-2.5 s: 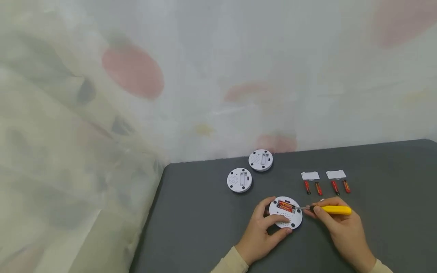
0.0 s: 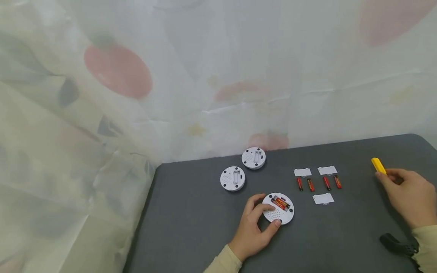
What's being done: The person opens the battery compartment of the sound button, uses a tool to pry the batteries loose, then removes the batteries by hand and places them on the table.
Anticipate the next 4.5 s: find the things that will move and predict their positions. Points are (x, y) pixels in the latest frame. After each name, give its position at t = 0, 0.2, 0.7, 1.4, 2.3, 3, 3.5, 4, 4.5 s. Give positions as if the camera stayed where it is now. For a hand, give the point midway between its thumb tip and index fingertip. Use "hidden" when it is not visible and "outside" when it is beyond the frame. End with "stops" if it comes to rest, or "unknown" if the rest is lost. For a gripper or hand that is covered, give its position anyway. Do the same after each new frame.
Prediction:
yellow-handled screwdriver: (384, 174) (383, 175) (381, 176) (386, 185) stops
red battery: (282, 202) (282, 202) (282, 202) (282, 202) (288, 210) (288, 211) (289, 215) (295, 216) (311, 217)
right hand: (383, 175) (381, 177) (380, 178) (328, 185) (283, 214) (283, 213) (282, 221) (287, 222) (304, 225)

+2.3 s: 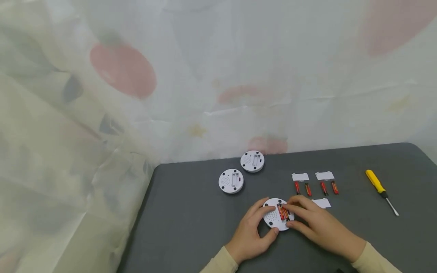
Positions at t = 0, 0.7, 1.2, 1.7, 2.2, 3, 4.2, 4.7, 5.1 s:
red battery: (285, 213) (285, 214) (286, 218) (292, 219) (308, 221) (321, 220) hidden hidden hidden
right hand: (280, 218) (280, 216) (279, 224) (284, 225) (300, 229) (313, 229) (288, 216) (275, 217) (274, 216)

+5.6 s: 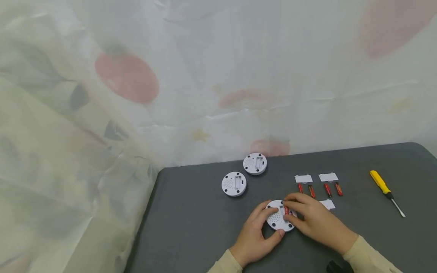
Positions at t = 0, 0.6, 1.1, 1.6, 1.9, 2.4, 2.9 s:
red battery: (287, 212) (293, 211) (315, 213) (335, 220) (338, 223) (339, 223) hidden
right hand: (279, 214) (287, 214) (307, 216) (327, 225) (329, 230) (330, 231) unknown

